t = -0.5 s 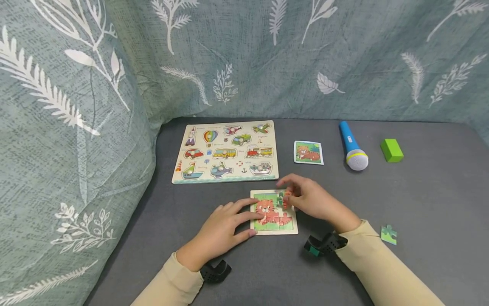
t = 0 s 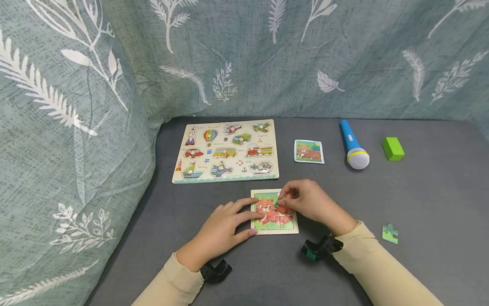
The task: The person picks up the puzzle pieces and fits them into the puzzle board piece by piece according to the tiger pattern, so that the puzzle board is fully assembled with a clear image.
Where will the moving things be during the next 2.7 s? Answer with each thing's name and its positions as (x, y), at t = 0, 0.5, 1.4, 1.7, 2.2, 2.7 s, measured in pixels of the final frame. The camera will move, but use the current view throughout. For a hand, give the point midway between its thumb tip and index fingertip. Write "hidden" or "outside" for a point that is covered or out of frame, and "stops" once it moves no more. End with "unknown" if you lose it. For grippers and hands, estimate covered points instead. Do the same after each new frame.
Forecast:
right hand: (271, 200) (273, 205) (381, 234) (378, 235) (367, 230) unknown

